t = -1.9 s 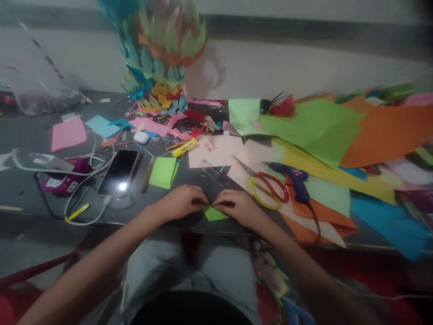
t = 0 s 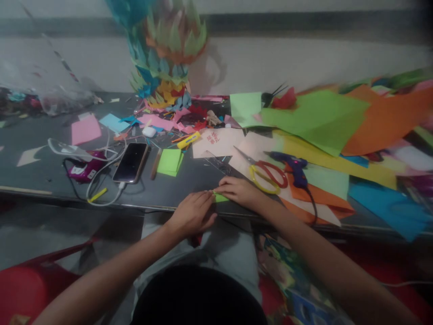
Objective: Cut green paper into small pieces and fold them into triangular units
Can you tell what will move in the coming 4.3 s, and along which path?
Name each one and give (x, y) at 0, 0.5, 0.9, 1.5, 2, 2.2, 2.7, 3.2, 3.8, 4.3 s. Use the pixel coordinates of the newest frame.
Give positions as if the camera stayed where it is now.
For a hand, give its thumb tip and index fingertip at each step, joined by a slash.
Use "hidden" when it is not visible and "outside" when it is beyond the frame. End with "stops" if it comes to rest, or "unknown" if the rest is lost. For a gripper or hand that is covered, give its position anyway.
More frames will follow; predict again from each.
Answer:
small green folded paper: (220, 197) (217, 202) (215, 199) (214, 193) (213, 189) (211, 190) (208, 189) (207, 190) stops
left hand: (214, 213)/(216, 198) (211, 216)/(216, 198) (210, 209)/(217, 197) (213, 204)/(213, 203) (211, 200)/(216, 200) (213, 201)/(215, 200) (210, 203)/(209, 205) (209, 215)/(212, 203) (208, 218)/(212, 204) (211, 218)/(213, 204)
right hand: (219, 191)/(213, 192) (224, 193)/(215, 192) (235, 189)/(227, 188) (221, 203)/(217, 203) (219, 197)/(218, 198) (218, 195)/(219, 198) stops

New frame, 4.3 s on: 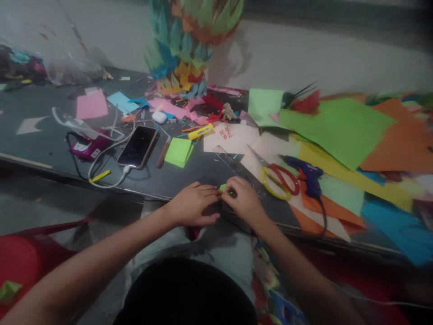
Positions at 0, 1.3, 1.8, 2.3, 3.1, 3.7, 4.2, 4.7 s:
small green folded paper: (223, 189) (225, 189) (224, 174) (228, 161) stops
small green folded paper: hidden hidden hidden (182, 149) (214, 188) (222, 198) (220, 196) (216, 196)
left hand: (218, 216)/(221, 202) (221, 213)/(224, 199) (233, 204)/(229, 185) (186, 162)/(186, 156) (202, 191)/(206, 193) (212, 193)/(214, 194) (209, 188)/(211, 192) (207, 192)/(209, 192)
right hand: (226, 191)/(229, 194) (235, 189)/(235, 191) unknown

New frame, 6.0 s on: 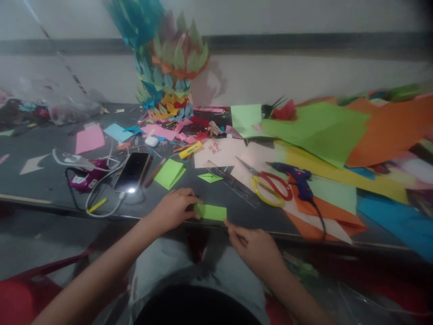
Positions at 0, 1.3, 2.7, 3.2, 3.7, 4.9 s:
small green folded paper: (211, 212) (217, 214) (219, 218) stops
left hand: (198, 216)/(202, 204) (207, 205)/(204, 204) (212, 212)/(214, 209) stops
right hand: (232, 229)/(223, 222) (222, 201)/(224, 207) (224, 210)/(216, 209) stops

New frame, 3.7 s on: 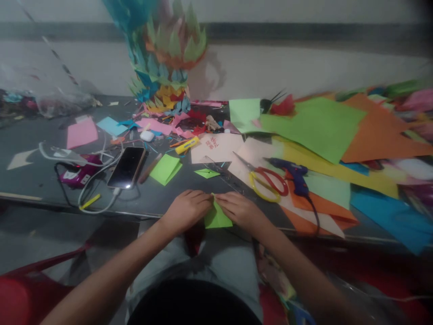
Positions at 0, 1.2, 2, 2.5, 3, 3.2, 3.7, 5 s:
small green folded paper: (216, 215) (217, 215) (220, 213) (216, 214) (218, 206) stops
left hand: (210, 209)/(211, 205) (211, 209)/(212, 205) (212, 213)/(214, 203) (209, 232)/(213, 208) (221, 222)/(215, 207) (205, 199)/(208, 192) (215, 193)/(218, 187) (209, 200)/(210, 199)
right hand: (220, 208)/(213, 203) (221, 207)/(214, 203) (224, 205)/(226, 213) (219, 199)/(211, 195) (227, 206)/(229, 201) (225, 203)/(227, 202) (219, 197)/(221, 197) (222, 197)/(213, 197)

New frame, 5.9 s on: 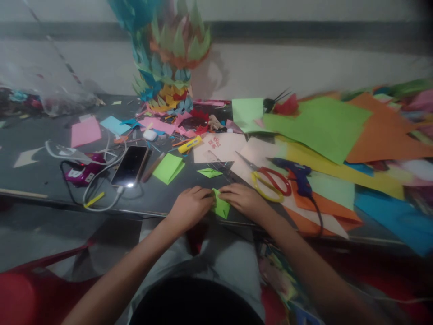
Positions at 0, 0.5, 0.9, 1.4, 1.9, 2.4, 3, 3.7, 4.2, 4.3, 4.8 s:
left hand: (213, 203)/(214, 201) (212, 203)/(212, 202) (220, 205)/(216, 197) (225, 213)/(217, 198) (224, 224)/(218, 198) (210, 200)/(215, 195) (209, 196)/(213, 194) (204, 196)/(206, 197) (200, 196)/(202, 195) (199, 196)/(201, 194) (202, 200)/(202, 195)
right hand: (225, 197)/(218, 198) (225, 197)/(217, 198) (219, 197)/(217, 199) (230, 198)/(234, 202) (218, 192)/(213, 190) (225, 191)/(222, 187) (228, 200)/(232, 202) (216, 201)/(212, 200) (217, 203)/(211, 203) stops

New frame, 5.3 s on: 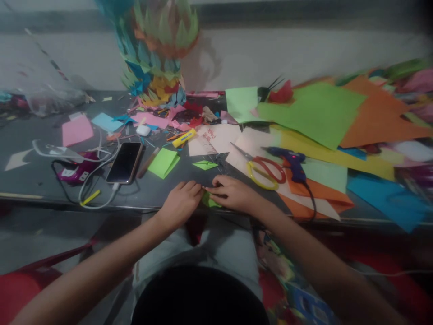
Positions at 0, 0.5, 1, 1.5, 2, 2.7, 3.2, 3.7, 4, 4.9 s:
small green folded paper: (210, 199) (214, 198) (213, 191) (211, 190) (211, 189) (210, 189) (212, 188) (215, 188) (210, 188) (215, 198)
left hand: (199, 198)/(202, 193) (201, 198)/(204, 192) (205, 199)/(204, 192) (205, 197)/(208, 197) (203, 199)/(204, 200) (204, 207)/(204, 199) (210, 217)/(212, 197) (209, 213)/(212, 199) (223, 221)/(221, 201) (207, 187)/(208, 188)
right hand: (211, 195)/(205, 192) (225, 199)/(221, 193) (219, 207)/(215, 194) (214, 196)/(211, 198) (213, 191)/(213, 195) (213, 190)/(214, 194) (212, 190)/(213, 193) (224, 191)/(224, 186) (218, 185)/(218, 181) (216, 188)/(214, 187)

